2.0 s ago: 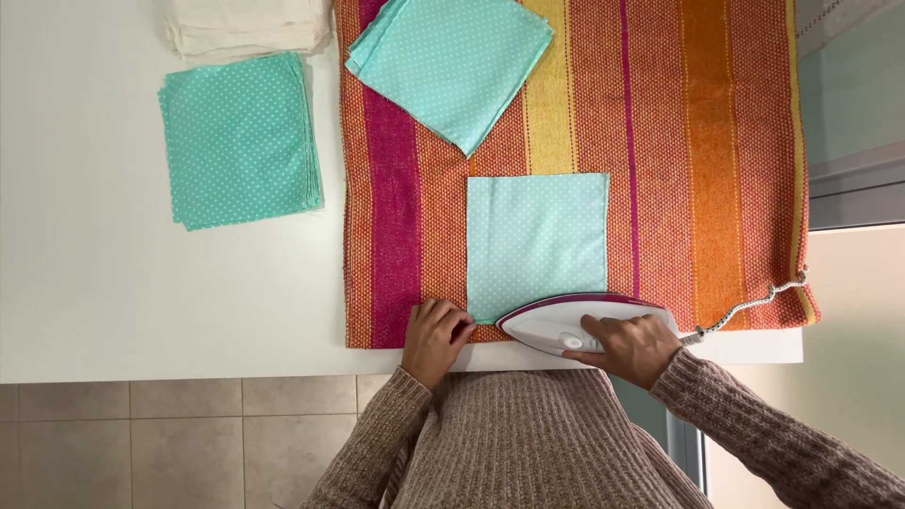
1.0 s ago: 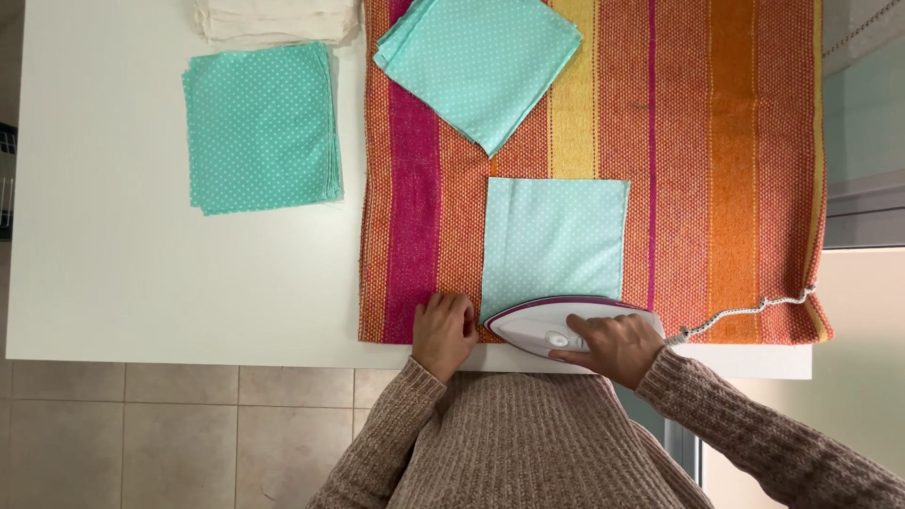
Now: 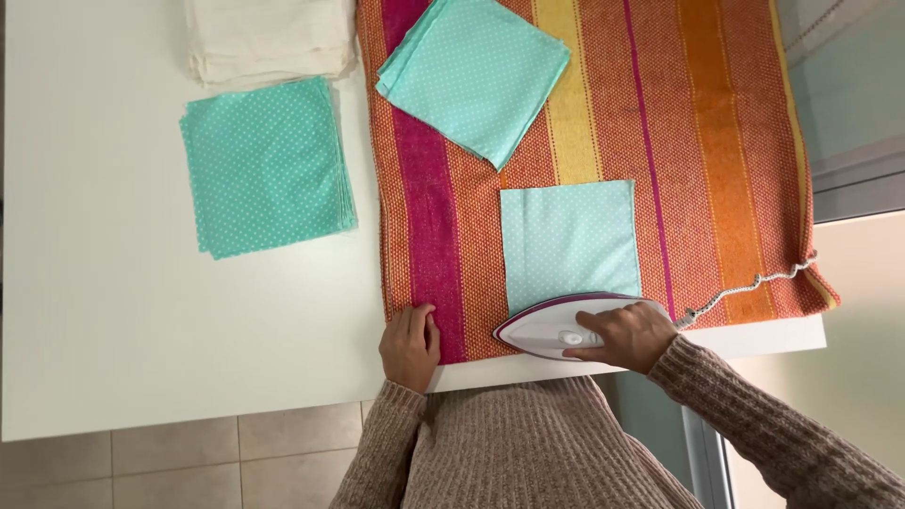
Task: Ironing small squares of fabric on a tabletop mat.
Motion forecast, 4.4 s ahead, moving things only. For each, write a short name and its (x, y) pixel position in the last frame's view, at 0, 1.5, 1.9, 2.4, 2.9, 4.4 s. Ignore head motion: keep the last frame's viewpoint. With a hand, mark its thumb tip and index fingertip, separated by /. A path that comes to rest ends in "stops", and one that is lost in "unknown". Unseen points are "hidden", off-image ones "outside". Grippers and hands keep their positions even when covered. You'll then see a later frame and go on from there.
white and magenta iron: (581, 327) (582, 326) (581, 327) (581, 327) (581, 327) (676, 317)
left hand: (428, 315)/(432, 308) (422, 315)/(427, 309) (421, 315)/(427, 308) (422, 314)/(427, 308) (422, 314)/(428, 308) (535, 353)/(539, 322)
right hand: (571, 351)/(587, 324) (570, 353)/(583, 324) (568, 354)/(582, 325) (569, 353)/(583, 325) (570, 353)/(584, 324) (677, 331)/(694, 312)

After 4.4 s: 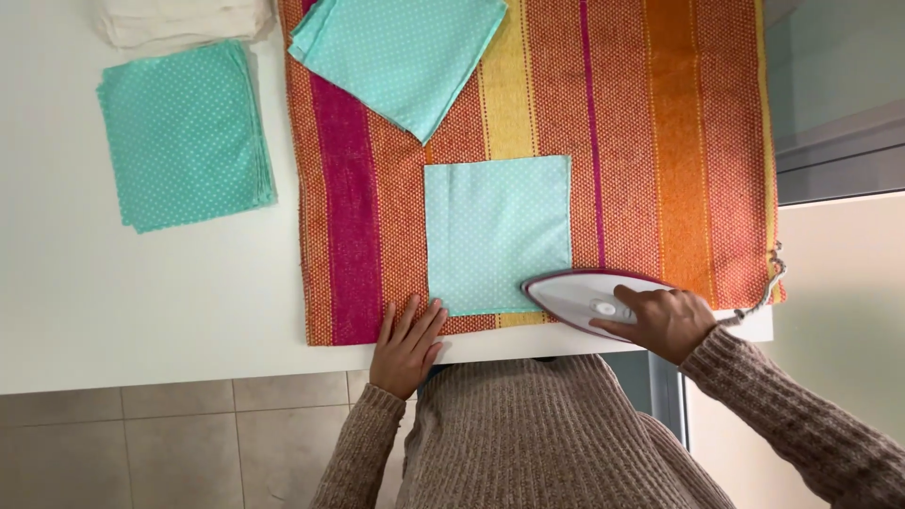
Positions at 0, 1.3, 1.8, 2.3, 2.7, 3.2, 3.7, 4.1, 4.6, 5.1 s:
white and magenta iron: (611, 304) (554, 221) (622, 150) (625, 150) (625, 150) (625, 150) (625, 150) (627, 150) (637, 184) (620, 173)
left hand: (444, 341)/(448, 310) (430, 221)/(429, 210) (497, 187)/(487, 153) (524, 171)/(514, 153) (532, 163)/(527, 155) (525, 156)/(536, 149) (518, 155)/(540, 140) (520, 156)/(543, 153) (523, 158)/(539, 156) (507, 158)/(511, 152)
right hand: (600, 320)/(623, 300) (538, 220)/(561, 201) (605, 119)/(644, 105) (580, 138)/(590, 130) (548, 164)/(551, 161) (556, 153)/(553, 156) (589, 118)/(590, 109) (603, 120)/(631, 117) (623, 184)/(644, 163) (606, 174)/(628, 156)

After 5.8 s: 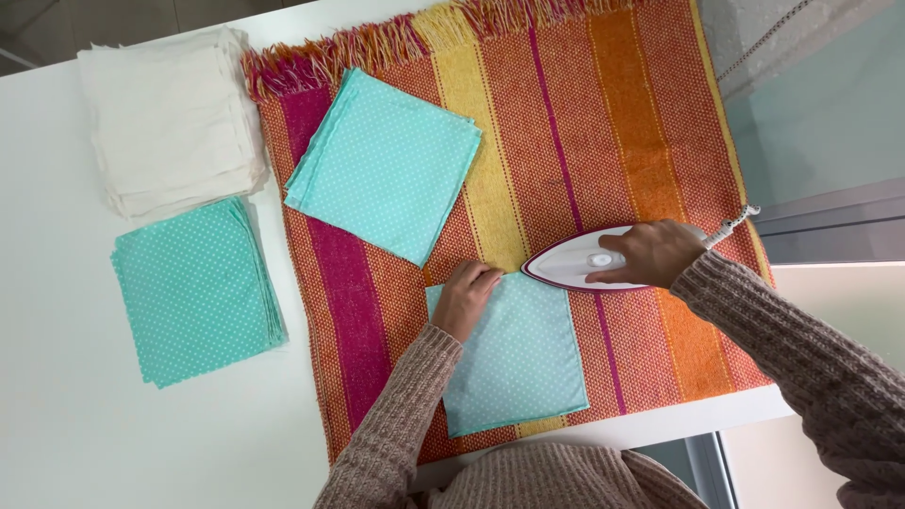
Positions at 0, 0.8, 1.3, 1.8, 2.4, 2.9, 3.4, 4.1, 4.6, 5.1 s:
white and magenta iron: (608, 259) (592, 255) (583, 256) (574, 255) (564, 253) (544, 257) (535, 257) (515, 265) (502, 273) (502, 272)
left hand: (497, 275)/(500, 270) (477, 285)/(474, 279) (466, 290)/(472, 286) (456, 290)/(454, 279) (439, 293)/(445, 284) (436, 290)/(443, 283) (436, 290)/(436, 287) (416, 297)/(427, 290) (378, 308)/(387, 291) (378, 312)/(386, 293)
right hand: (595, 278)/(613, 252) (581, 277)/(597, 251) (569, 279)/(588, 252) (557, 280)/(576, 251) (549, 279)/(566, 251) (533, 282)/(546, 255) (520, 284)/(536, 257) (501, 293)/(515, 262) (487, 297)/(498, 265) (479, 298)/(490, 261)

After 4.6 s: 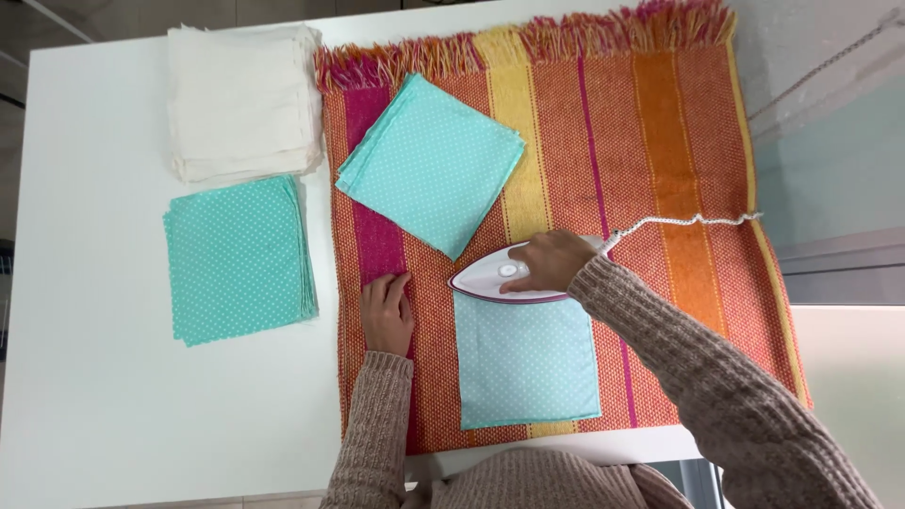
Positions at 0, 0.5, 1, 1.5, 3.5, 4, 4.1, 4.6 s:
white and magenta iron: (520, 271) (523, 278) (542, 279) (606, 276) (519, 278) stops
left hand: (401, 291)/(411, 275) (400, 295)/(410, 277) (475, 316)/(456, 283) (491, 320)/(470, 283) unknown
right hand: (507, 288)/(519, 261) (500, 287)/(512, 256) (522, 291)/(538, 257) (588, 282)/(604, 253) (500, 286)/(514, 255) stops

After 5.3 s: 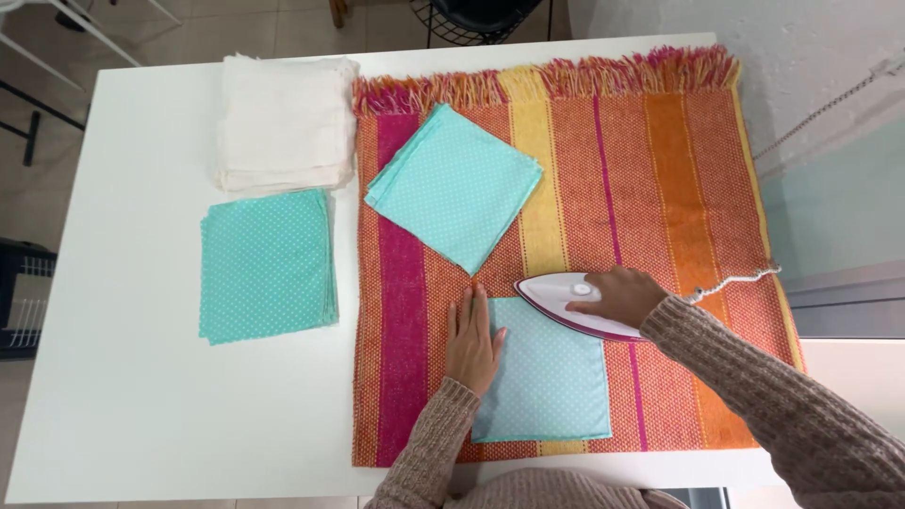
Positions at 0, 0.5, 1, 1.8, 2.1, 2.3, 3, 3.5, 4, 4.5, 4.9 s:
white and magenta iron: (590, 304) (621, 308) (631, 306) (636, 298) (672, 298) (682, 294) (658, 272) stops
mint polka-dot fabric square: (542, 368) (542, 368) (542, 368) (542, 368) (542, 368) (538, 375) (513, 257) (476, 188) (455, 187) stops
mint polka-dot fabric square: (267, 266) (267, 266) (267, 266) (267, 266) (267, 266) (267, 266) (267, 266) (267, 266) (238, 253) (243, 255) (237, 277)
left hand: (504, 327)/(482, 290) (509, 334)/(494, 295) (509, 335)/(495, 295) (542, 290)/(534, 289) (558, 297)/(539, 294) (568, 310)/(559, 300) (447, 238)/(444, 227) (338, 212)/(336, 206) (308, 237)/(301, 230) (284, 245)/(280, 241) (249, 262)/(246, 251)
right hand: (570, 308)/(587, 284) (605, 310)/(622, 291) (613, 306)/(632, 290) (612, 290)/(636, 274) (647, 279)/(675, 278) (648, 267)/(674, 250) (541, 197)/(535, 175) (472, 136)/(477, 115) (525, 299)/(529, 288) (481, 317)/(481, 307) (435, 331)/(431, 313)

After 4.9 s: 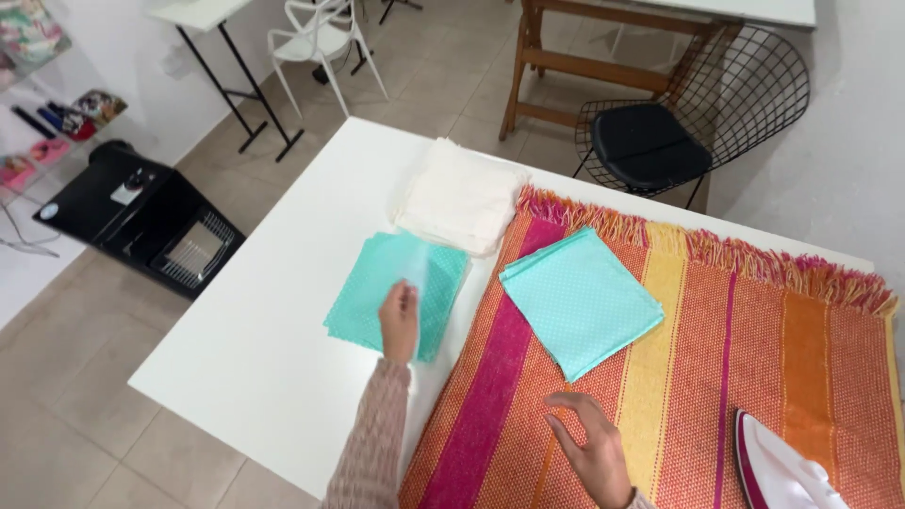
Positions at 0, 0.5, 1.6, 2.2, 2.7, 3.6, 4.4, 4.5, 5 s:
white and magenta iron: (785, 471) (785, 471) outside outside outside (587, 490) (668, 498) (663, 501) outside
mint polka-dot fabric square: (412, 300) outside (637, 503) stops
left hand: (415, 292)/(416, 282) (553, 506)/(540, 492) (581, 415)/(573, 418) (570, 408)/(568, 417) (570, 409)/(566, 419) (522, 381)/(532, 385) (571, 411)/(560, 412) (570, 410)/(560, 412) (518, 379)/(526, 377)
right hand: (546, 420)/(550, 402) outside/(637, 507) (808, 503)/outside (709, 495)/(725, 508) (721, 482)/(733, 506) (579, 465)/(599, 471) (668, 469)/(683, 490) (660, 473)/(675, 489) (559, 502)/(573, 504)

